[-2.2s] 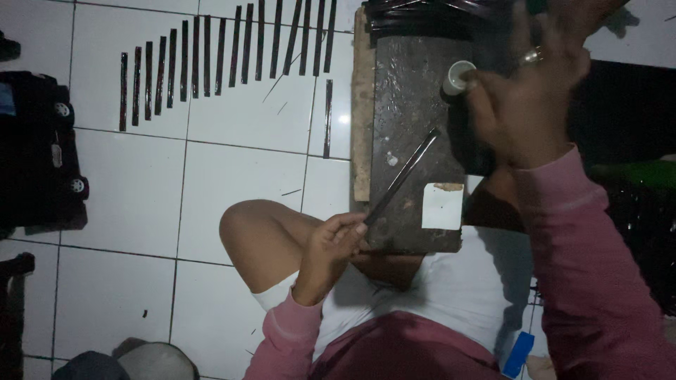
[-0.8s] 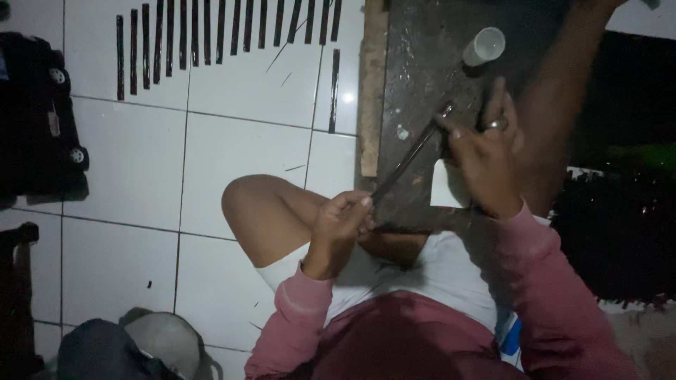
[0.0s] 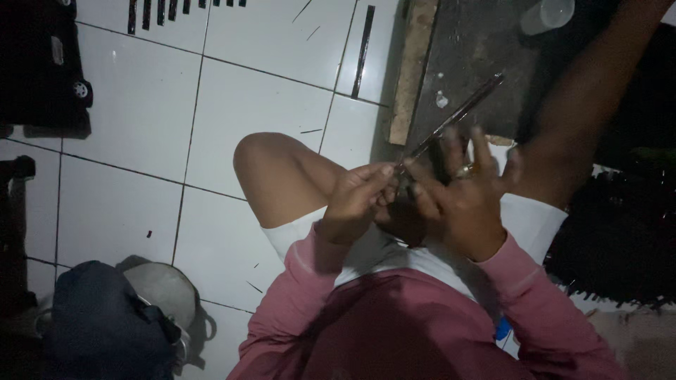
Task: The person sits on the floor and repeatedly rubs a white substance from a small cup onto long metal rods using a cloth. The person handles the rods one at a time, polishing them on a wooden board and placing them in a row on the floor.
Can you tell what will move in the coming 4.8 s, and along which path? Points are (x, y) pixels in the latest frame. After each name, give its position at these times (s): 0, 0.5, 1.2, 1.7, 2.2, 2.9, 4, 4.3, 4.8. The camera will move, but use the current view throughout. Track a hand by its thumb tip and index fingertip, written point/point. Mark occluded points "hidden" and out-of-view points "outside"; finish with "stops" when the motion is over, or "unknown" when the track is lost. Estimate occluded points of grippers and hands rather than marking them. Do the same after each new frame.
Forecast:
long thin glossy dark strip: (452, 119) (451, 119) (357, 50) (346, 53) (346, 48) hidden hidden (348, 50) (348, 50)
long thin glossy dark strip: hidden hidden hidden hidden hidden hidden outside (463, 124) (451, 130)
left hand: (388, 167)/(402, 173) (394, 170)/(399, 173) (330, 106)/(335, 106) (333, 95)/(339, 101) (331, 88)/(329, 85) outside outside (399, 150)/(399, 144) (392, 169)/(393, 169)
right hand: (417, 186)/(407, 162) (444, 152)/(435, 128) (553, 109)/(546, 86) (569, 134)/(566, 112) (561, 145)/(556, 124) (562, 157)/(559, 139) (548, 169)/(548, 147) (580, 150)/(581, 128) (558, 33)/(558, 9)

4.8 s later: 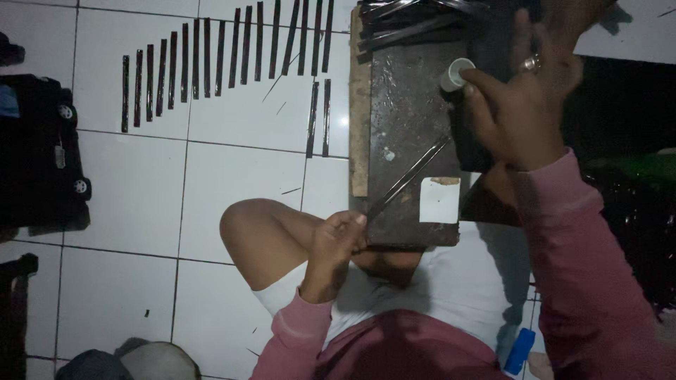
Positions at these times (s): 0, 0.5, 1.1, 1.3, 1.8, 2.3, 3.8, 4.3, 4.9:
long thin glossy dark strip: (408, 178) (409, 175) (407, 180) (405, 182) (406, 183) (411, 179) (301, 120) stops
left hand: (363, 221)/(365, 220) (363, 219)/(367, 224) (360, 224)/(367, 227) (361, 223)/(368, 232) (360, 222)/(368, 238) (361, 225)/(375, 230) (295, 157)/(293, 153) (298, 162)/(302, 165) (294, 159)/(302, 161)
right hand: (472, 91)/(468, 74) (486, 92)/(478, 76) (487, 138)/(461, 138) (469, 152)/(450, 142) (408, 213)/(398, 194) (388, 236)/(377, 219) (503, 159)/(504, 141) (504, 172)/(500, 165) (496, 173)/(489, 170)

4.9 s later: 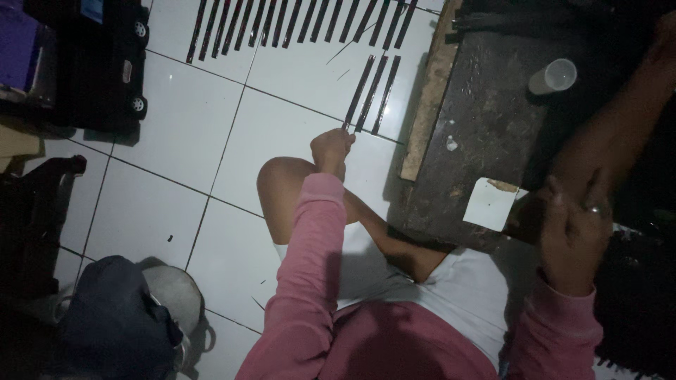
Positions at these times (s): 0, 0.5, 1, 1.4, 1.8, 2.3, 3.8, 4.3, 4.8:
long thin glossy dark strip: hidden hidden hidden (487, 99) (459, 162) (458, 165) (455, 166) (460, 163) (460, 163)
left hand: (343, 129)/(350, 133) (348, 122)/(346, 122) (449, 39)/(459, 19) (418, 149)/(423, 139) (401, 204)/(404, 197) (403, 201)/(410, 204) (403, 199)/(406, 201) (403, 201)/(408, 202) (400, 200)/(413, 205)
right hand: (558, 192)/(547, 187) (560, 202)/(553, 188) (576, 216)/(569, 197) (574, 211)/(567, 191) (580, 127)/(581, 101) (572, 92)/(568, 82) (529, 144)/(508, 128) (440, 208)/(431, 184) (421, 220)/(414, 196)

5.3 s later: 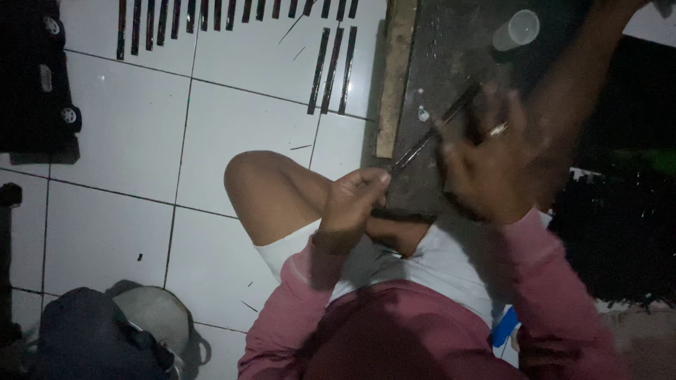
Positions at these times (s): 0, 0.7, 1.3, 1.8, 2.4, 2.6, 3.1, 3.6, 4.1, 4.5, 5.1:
long thin glossy dark strip: (433, 130) (300, 59) (305, 67) stops
long thin glossy dark strip: hidden hidden hidden hidden (449, 26) (448, 126) (438, 142) (438, 143) stops
left hand: (385, 181)/(390, 181) (286, 100)/(288, 98) (300, 103)/(301, 103) (398, 7)/outside (393, 69)/(397, 65) (382, 153)/(385, 143) (368, 176)/(368, 157) (381, 170)/(384, 166) (378, 183)/(382, 181) (379, 185)/(383, 189) (377, 183)/(388, 194)
right hand: (447, 148)/(439, 125) (528, 123)/(522, 103) (533, 129)/(525, 120) (533, 138)/(519, 123) (541, 152)/(530, 136) (565, 125)/(553, 105) (526, 48)/(523, 29) (547, 42)/(535, 45) (518, 127)/(490, 123) (465, 161)/(451, 145) (401, 194)/(392, 172)

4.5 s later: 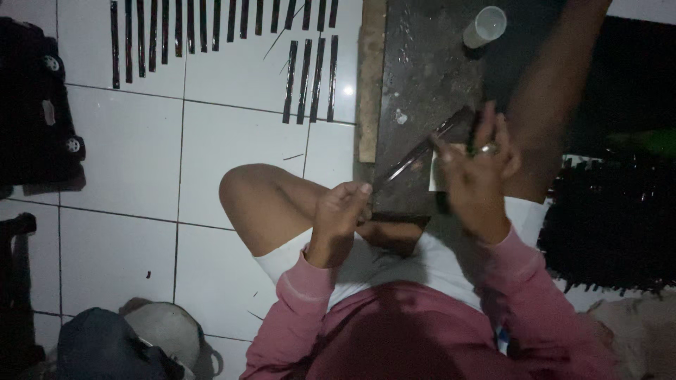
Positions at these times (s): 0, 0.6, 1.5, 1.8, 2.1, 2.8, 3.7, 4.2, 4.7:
long thin glossy dark strip: (420, 150) (421, 148) (419, 153) (429, 146) (437, 138) (414, 128) (279, 83) stops
left hand: (366, 190)/(372, 193) (363, 188)/(376, 197) (383, 188)/(375, 173) (386, 186)/(377, 169) (386, 189)/(382, 178) (364, 169)/(364, 157) (270, 123)/(274, 123) (268, 124)/(275, 125) (315, 82)/(309, 72)
right hand: (450, 158)/(435, 144) (387, 197)/(376, 176) (434, 167)/(426, 149) (479, 134)/(472, 109) (496, 120)/(489, 103) (522, 145)/(514, 131) (493, 138)/(491, 142) (491, 128)/(494, 115) (492, 127)/(509, 103)

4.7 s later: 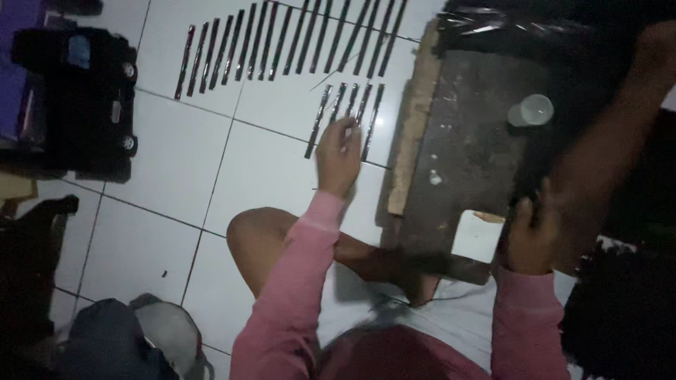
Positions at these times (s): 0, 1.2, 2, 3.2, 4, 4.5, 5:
long thin glossy dark strip: hidden (435, 103) (452, 226) (442, 225) (442, 221) (439, 227) (444, 228)
left hand: (356, 132)/(353, 122) (394, 127)/(394, 114) (383, 234)/(388, 231) (381, 253)/(385, 250) (383, 257)/(387, 246) (385, 258)/(388, 255) (383, 260)/(396, 263)
right hand: (524, 203)/(545, 182) (521, 219)/(537, 200) (522, 224)/(536, 205) (538, 124)/(541, 118) (567, 190)/(536, 186) (499, 217)/(489, 201) (422, 273)/(414, 252)

